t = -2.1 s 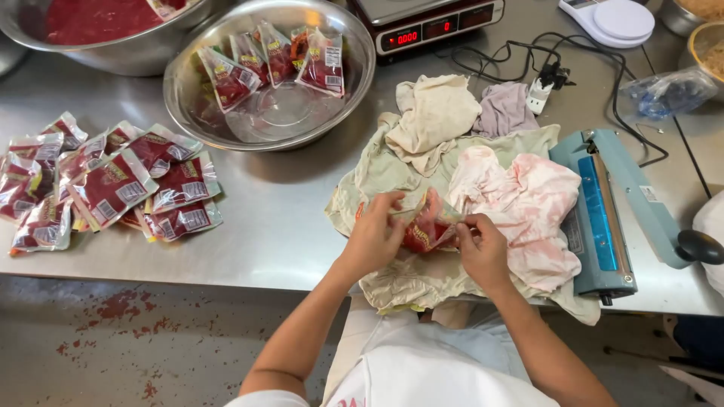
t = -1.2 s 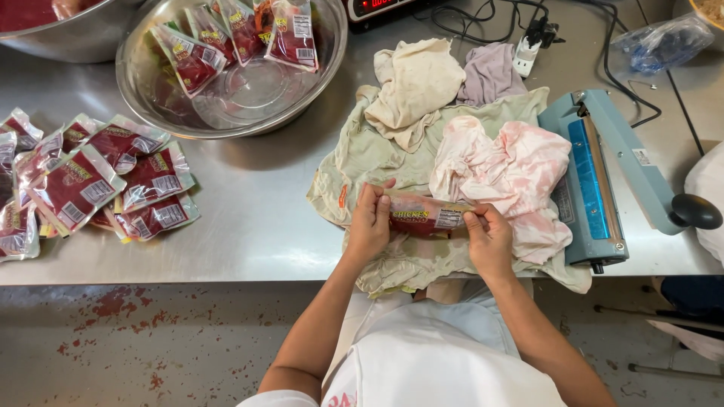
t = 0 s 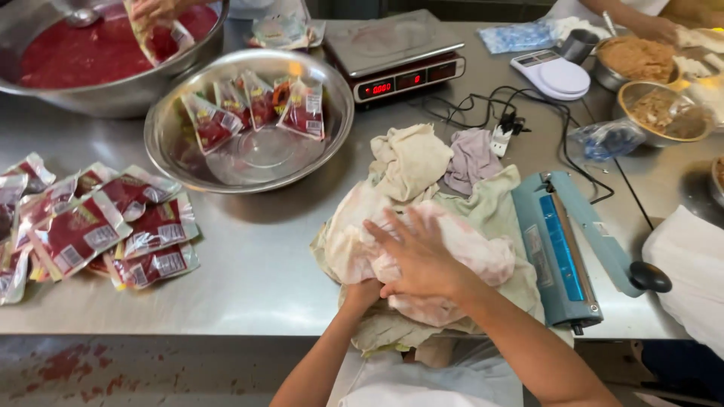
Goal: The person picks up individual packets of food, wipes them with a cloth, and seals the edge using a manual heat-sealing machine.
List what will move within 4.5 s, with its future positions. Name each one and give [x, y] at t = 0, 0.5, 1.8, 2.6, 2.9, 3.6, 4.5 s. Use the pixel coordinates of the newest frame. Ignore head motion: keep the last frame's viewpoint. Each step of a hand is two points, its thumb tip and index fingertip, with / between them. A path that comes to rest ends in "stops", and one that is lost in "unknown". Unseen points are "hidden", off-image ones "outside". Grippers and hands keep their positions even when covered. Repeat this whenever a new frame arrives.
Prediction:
pink-stained white cloth: [424, 251] [435, 270] [483, 237] [475, 251] [457, 234] [432, 287] [464, 202]
right hand: [379, 301]/[364, 223] [406, 262]/[418, 255] [441, 243]/[438, 249] [469, 226]/[458, 208] [450, 242]/[444, 192] [416, 269]/[406, 263] [412, 257]/[415, 258]

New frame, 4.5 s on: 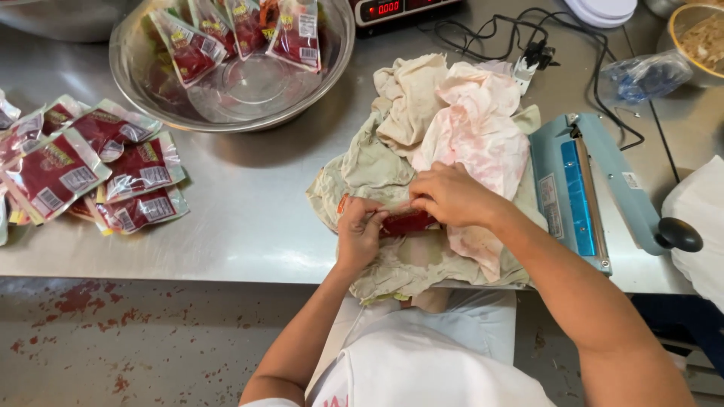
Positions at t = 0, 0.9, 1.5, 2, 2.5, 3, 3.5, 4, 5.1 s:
red food packet: [407, 219] [568, 222] [560, 189] [557, 187] [552, 188] [545, 189] [549, 190] [548, 188] [404, 213]
blue heat sealer lever with black knob: [628, 183] [628, 183] [628, 183] [619, 184] [603, 191] [605, 191] [613, 190] [604, 192] [628, 181]
left hand: [387, 211]/[382, 208] [552, 213]/[549, 206] [581, 185]/[531, 181] [575, 180]/[531, 172] [568, 182]/[537, 175] [539, 184]/[532, 171] [539, 187]/[534, 177] [539, 176]/[535, 169] [387, 193]/[363, 158]
right hand: [413, 205]/[416, 206] [611, 208]/[616, 214] [594, 179]/[582, 175] [648, 220]/[652, 205] [625, 240]/[627, 226] [622, 241]/[626, 233] [640, 235]/[627, 230] [624, 242]/[613, 241] [457, 162]/[484, 104]

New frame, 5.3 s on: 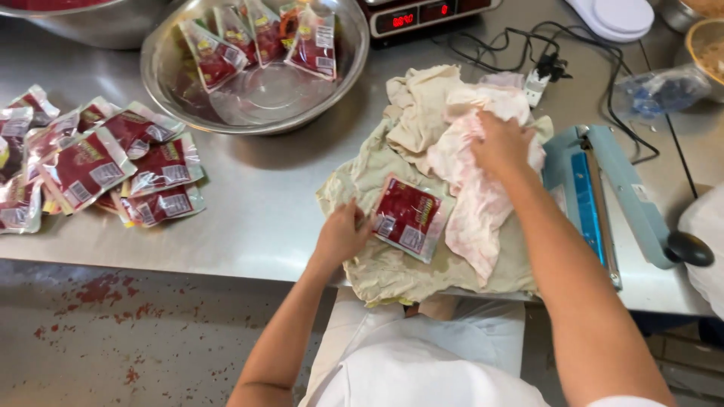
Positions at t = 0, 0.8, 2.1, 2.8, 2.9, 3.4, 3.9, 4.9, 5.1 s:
red food packet: [408, 217] hidden [404, 215] [402, 209] [400, 209] [397, 206] [395, 208] [400, 212] [400, 212]
pink-stained white cloth: [481, 170] [409, 196] [471, 215] [523, 233] [511, 234] [480, 250] [493, 247] [494, 249] [486, 250]
left hand: [375, 226]/[362, 219] [360, 228]/[358, 230] [360, 226]/[357, 230] [418, 253]/[413, 243] [413, 248]/[413, 244] [418, 235]/[410, 240] [416, 236]/[409, 242] [409, 257]/[407, 261] [406, 268]/[413, 255]
right hand: [471, 140]/[479, 117] [361, 232]/[371, 210] [446, 222]/[451, 214] [488, 240]/[500, 206] [453, 227]/[486, 178] [438, 259]/[431, 248] [441, 233]/[441, 214] [448, 236]/[453, 225] [443, 257]/[424, 244]

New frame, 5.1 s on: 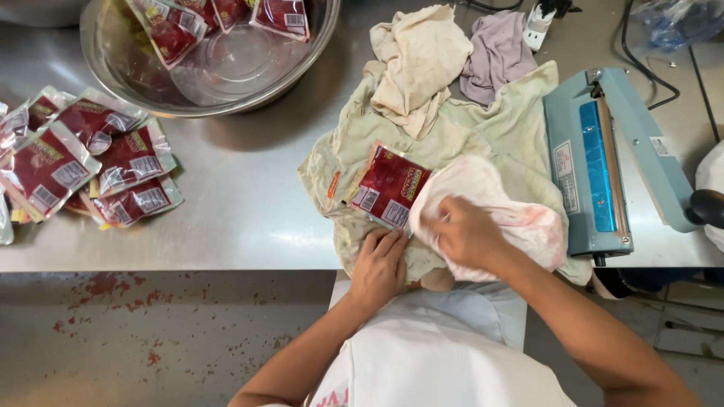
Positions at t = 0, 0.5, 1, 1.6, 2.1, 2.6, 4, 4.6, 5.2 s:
red food packet: [390, 189] [391, 187] [392, 189] [392, 178] [134, 207] outside stops
red food packet: hidden hidden hidden hidden hidden [183, 10] [362, 133] [422, 210] [430, 208]
pink-stained white cloth: [486, 217] [492, 210] [511, 197] [512, 211] [509, 213] [502, 197] [518, 213] stops
left hand: [400, 250]/[407, 235] [398, 250]/[412, 235] [396, 255]/[411, 240] [401, 219]/[400, 214] [45, 187]/[47, 187] [110, 14]/[117, 20] [350, 107]/[345, 105] [385, 223]/[389, 206] [402, 209]/[407, 205]
right hand: [440, 232]/[419, 220] [468, 202]/[458, 170] [455, 194]/[445, 183] [464, 193]/[454, 172] [466, 194]/[450, 173] [468, 195]/[451, 175] [415, 145]/[423, 121] [455, 203]/[455, 204] [459, 207]/[459, 209]

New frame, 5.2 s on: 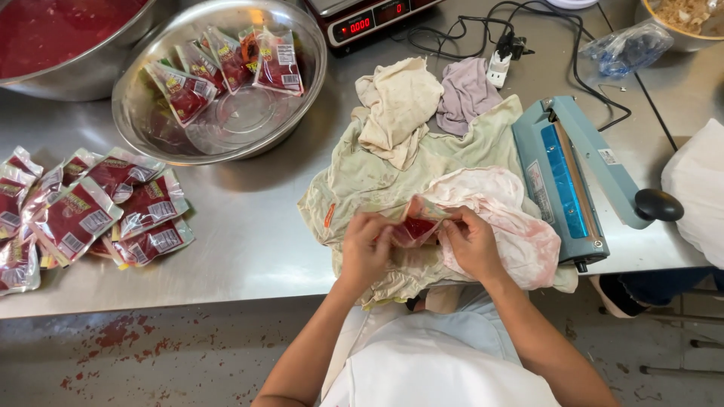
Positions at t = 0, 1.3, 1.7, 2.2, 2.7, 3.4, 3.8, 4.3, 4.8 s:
red food packet: [416, 225] [397, 227] [398, 230] [399, 235] [400, 239] hidden hidden [411, 234] [409, 228]
pink-stained white cloth: [496, 224] [475, 207] [392, 238] [420, 238] [459, 232] [401, 249] [443, 239] [465, 157] [467, 138]
left hand: [390, 227]/[394, 223] [368, 212]/[369, 217] [380, 234]/[374, 224] [391, 232]/[380, 236] [387, 228]/[386, 230] [389, 241]/[381, 235] [391, 235]/[390, 234] [378, 231]/[377, 229] [307, 84]/[262, 35]
right hand: [444, 223]/[444, 225] [462, 245]/[465, 198] [368, 248]/[368, 223] [415, 234]/[414, 218] [463, 224]/[460, 209] [396, 245]/[395, 229] [437, 243]/[440, 225] [413, 206]/[422, 173] [419, 204]/[429, 217]

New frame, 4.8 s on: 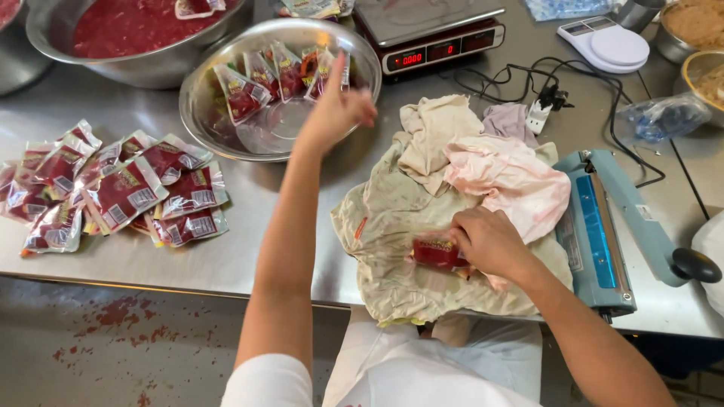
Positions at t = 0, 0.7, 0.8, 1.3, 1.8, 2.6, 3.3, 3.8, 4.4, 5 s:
red food packet: [441, 251] [506, 232] [527, 260] [588, 263] [572, 222] [566, 221] stops
blue heat sealer lever with black knob: [639, 214] [639, 214] [639, 214] [639, 214] [639, 214] [619, 221] [619, 221] [626, 216] [618, 219] [619, 218]
left hand: [372, 103]/[339, 55] [447, 219]/[505, 226] [465, 250]/[525, 264] [555, 248]/[571, 259] [555, 229]/[551, 212] [548, 228]/[549, 213] [548, 232]/[547, 214] [550, 234]/[549, 218] [546, 226]/[549, 214] [553, 224]/[549, 218]
right hand: [455, 230]/[463, 243] [548, 229]/[548, 246] [569, 258]/[566, 272] [636, 266]/[628, 273] [671, 201]/[643, 203] [634, 269]/[636, 250] [633, 270]/[632, 255] [656, 256]/[639, 253] [640, 270]/[629, 271] [644, 262]/[628, 260]

